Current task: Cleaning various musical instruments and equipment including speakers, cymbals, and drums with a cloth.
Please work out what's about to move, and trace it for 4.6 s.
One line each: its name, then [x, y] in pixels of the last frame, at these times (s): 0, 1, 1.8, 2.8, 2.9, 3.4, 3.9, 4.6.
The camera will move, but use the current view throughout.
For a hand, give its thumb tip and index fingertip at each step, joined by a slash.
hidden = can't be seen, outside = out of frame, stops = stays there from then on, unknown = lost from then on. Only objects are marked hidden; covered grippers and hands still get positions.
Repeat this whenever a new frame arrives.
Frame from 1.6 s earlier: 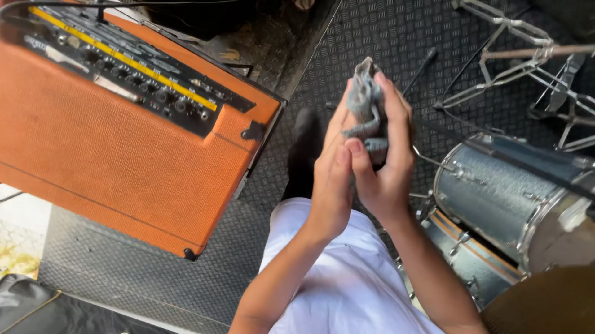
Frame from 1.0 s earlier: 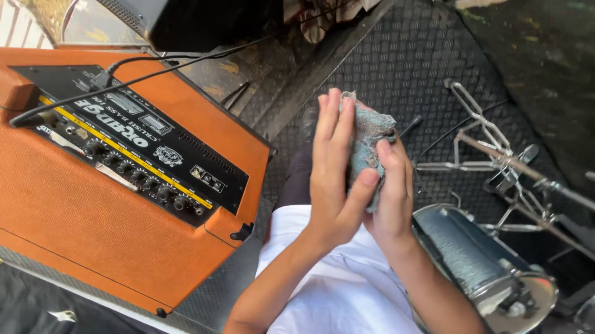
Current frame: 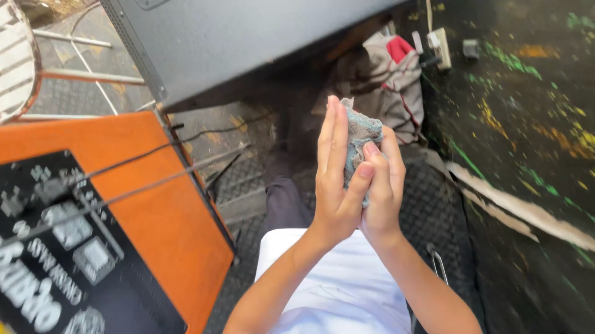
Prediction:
blue and gray striped cloth: [362, 137] outside outside outside outside outside [233, 8] hidden
left hand: [368, 164]/[339, 113] [183, 9]/outside outside outside outside outside outside [81, 52]/[96, 46]
right hand: [373, 147]/[358, 131] [206, 7]/outside outside outside outside outside [246, 11]/outside [127, 62]/[110, 53]

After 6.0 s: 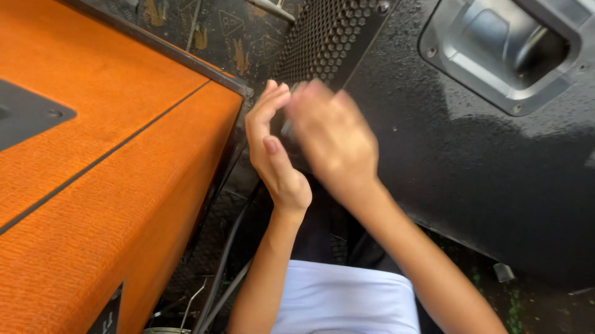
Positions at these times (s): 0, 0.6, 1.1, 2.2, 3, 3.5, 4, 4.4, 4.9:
blue and gray striped cloth: [290, 125] [384, 79] [479, 32] [541, 40] outside outside outside outside outside
left hand: [268, 139]/[285, 94] [442, 33]/[445, 10] outside outside outside outside outside outside outside
right hand: [307, 125]/[295, 105] [390, 128]/[400, 94] [478, 32]/[500, 9] [519, 44]/[567, 8] outside outside outside outside outside

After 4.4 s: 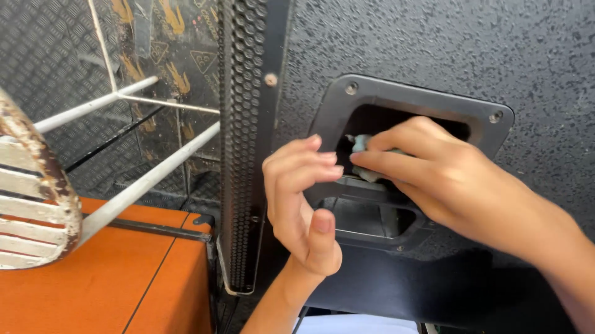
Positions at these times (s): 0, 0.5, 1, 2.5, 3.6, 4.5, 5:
blue and gray striped cloth: [368, 155] [273, 151] [257, 95] [411, 221] outside outside outside
left hand: [325, 211]/[334, 168] [221, 230]/[244, 181] [181, 248]/[216, 189] [417, 281]/[409, 241] [555, 280]/[526, 246] outside outside
right hand: [391, 189]/[359, 157] [295, 185]/[272, 167] [254, 126]/[222, 103] [399, 245]/[401, 231] outside outside outside

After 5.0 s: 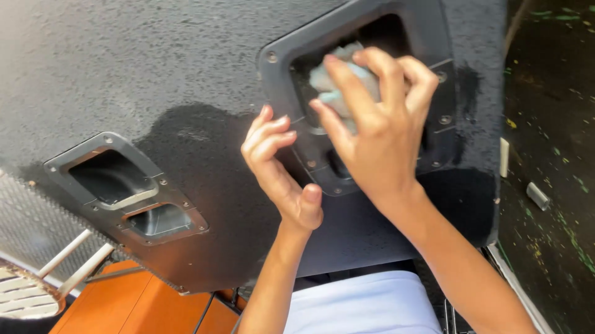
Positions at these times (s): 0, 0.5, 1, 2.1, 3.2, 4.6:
blue and gray striped cloth: [344, 85] [313, 94] [337, 64] hidden [385, 146] [402, 175]
left hand: [316, 188]/[290, 135] [312, 158]/[285, 115] [303, 152]/[284, 117] [348, 98]/[334, 50] [323, 174]/[320, 147] [315, 184]/[318, 160]
right hand: [321, 104]/[332, 67] [320, 104]/[329, 102] [361, 47]/[362, 55] [378, 89]/[377, 86] [342, 162]/[338, 151] [390, 216]/[382, 205]

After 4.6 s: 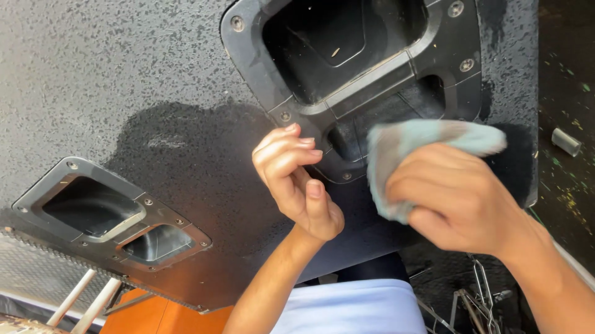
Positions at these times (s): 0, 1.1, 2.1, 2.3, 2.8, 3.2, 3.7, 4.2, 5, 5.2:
blue and gray striped cloth: [418, 153] [411, 39] [474, 101] [531, 123] [340, 113] [251, 265] [199, 304] outside outside outside
left hand: [317, 185]/[315, 154] [277, 170]/[288, 143] [473, 150]/[448, 138] [490, 151]/[465, 140] [276, 219]/[280, 199] [191, 293]/[218, 237] outside/[214, 304] outside outside outside
right hand: [412, 203]/[400, 192] [316, 68]/[333, 49] [448, 153]/[444, 122] [483, 153]/[512, 130] [342, 164]/[335, 136] [269, 264]/[250, 246] outside/[241, 236] outside outside outside

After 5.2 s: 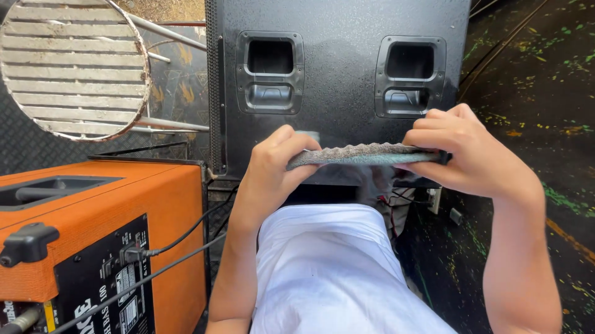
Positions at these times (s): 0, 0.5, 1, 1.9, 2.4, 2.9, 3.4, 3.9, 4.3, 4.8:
blue and gray striped cloth: [363, 162] [402, 128] [344, 139] [343, 141] [361, 159] [406, 190] [402, 172] [405, 173] [416, 144] [447, 87]
left hand: [321, 164]/[316, 148] [330, 151]/[323, 152] [346, 154]/[351, 143] [332, 154]/[334, 129] [350, 151]/[337, 112] [377, 181]/[392, 174] [405, 185]/[397, 158] [416, 176]/[413, 160] [417, 141]/[402, 117] [436, 87]/[414, 65]
right hand: [401, 172]/[411, 158] [434, 108]/[450, 89] [384, 165]/[392, 125] [365, 156]/[365, 135] [367, 172]/[397, 114] [390, 207]/[415, 169] [416, 193]/[409, 176] [394, 186]/[402, 175] [407, 157]/[409, 142] [446, 90]/[453, 73]

